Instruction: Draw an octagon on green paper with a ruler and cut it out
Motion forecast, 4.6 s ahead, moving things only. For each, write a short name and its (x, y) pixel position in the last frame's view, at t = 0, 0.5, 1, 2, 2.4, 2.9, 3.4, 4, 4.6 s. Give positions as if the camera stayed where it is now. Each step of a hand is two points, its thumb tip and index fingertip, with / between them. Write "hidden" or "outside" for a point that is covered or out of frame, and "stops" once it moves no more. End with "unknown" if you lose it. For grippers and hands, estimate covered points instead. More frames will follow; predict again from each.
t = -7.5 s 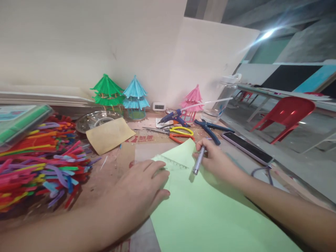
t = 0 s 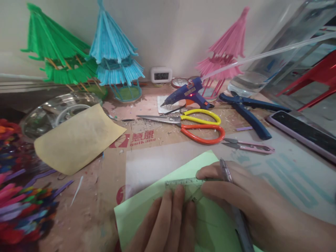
purple pen: hidden hidden (236, 209) (236, 210) (237, 210) (248, 185) (223, 166) (229, 183) (229, 161)

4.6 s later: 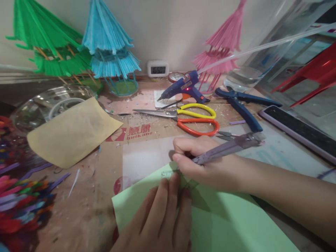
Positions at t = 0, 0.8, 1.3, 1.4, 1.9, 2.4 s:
light green paper sheet: (198, 221) (198, 221) (198, 221) (198, 221) (204, 232) (195, 237)
clear triangle ruler: (182, 181) (184, 179) (193, 201) (195, 203) (188, 215) (188, 214)
purple pen: (220, 150) (213, 143) (208, 127) (206, 127) (213, 173) (209, 182)
left hand: (186, 227)/(185, 192) (184, 228)/(185, 192) (185, 240)/(192, 218) (187, 238)/(191, 216) outside/(191, 225) outside/(185, 225)
right hand: (173, 156)/(190, 164) (178, 153)/(195, 161) (179, 140)/(191, 144) (177, 139)/(189, 143) (177, 166)/(175, 161) (206, 169)/(201, 174)

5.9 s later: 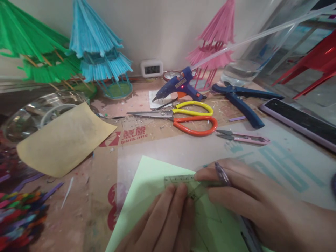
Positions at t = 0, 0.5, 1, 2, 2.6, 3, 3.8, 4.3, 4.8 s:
purple pen: (239, 210) (239, 211) hidden hidden (216, 149) (212, 149) (209, 145) (218, 160) (215, 158)

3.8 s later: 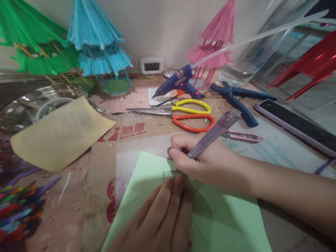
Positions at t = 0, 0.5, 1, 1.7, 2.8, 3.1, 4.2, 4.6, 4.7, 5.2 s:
light green paper sheet: (195, 223) (195, 223) (195, 223) (195, 223) (147, 250) outside (158, 220) stops
clear triangle ruler: (187, 183) (187, 183) (187, 183) (188, 191) (174, 191) (176, 210) (212, 214) (206, 194) (205, 190) (212, 193)
purple pen: (207, 140) (215, 155) (213, 153) (269, 132) (255, 209) outside (260, 170) (264, 176) (270, 175) (298, 171)
left hand: (183, 230)/(188, 193) (181, 226)/(188, 193) (179, 227)/(187, 191) (186, 236)/(192, 209) outside/(166, 221) outside/(162, 214) (207, 248)/(205, 235) unknown
right hand: (169, 154)/(187, 164) (177, 161)/(192, 167) (178, 161)/(192, 166) (186, 143)/(196, 161) (235, 203)/(243, 200) outside (222, 140)/(202, 157) (223, 143)/(204, 161) (226, 148)/(208, 161) (237, 139)/(219, 155)

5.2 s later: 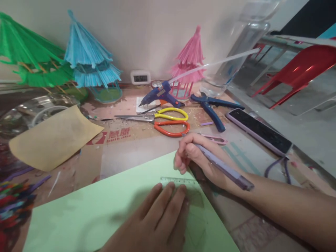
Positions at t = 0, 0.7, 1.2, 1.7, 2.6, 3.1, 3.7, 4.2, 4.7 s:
left hand: (176, 222)/(185, 201) (176, 226)/(185, 201) (179, 227)/(186, 201) (183, 225)/(185, 204) (182, 225)/(184, 199) stops

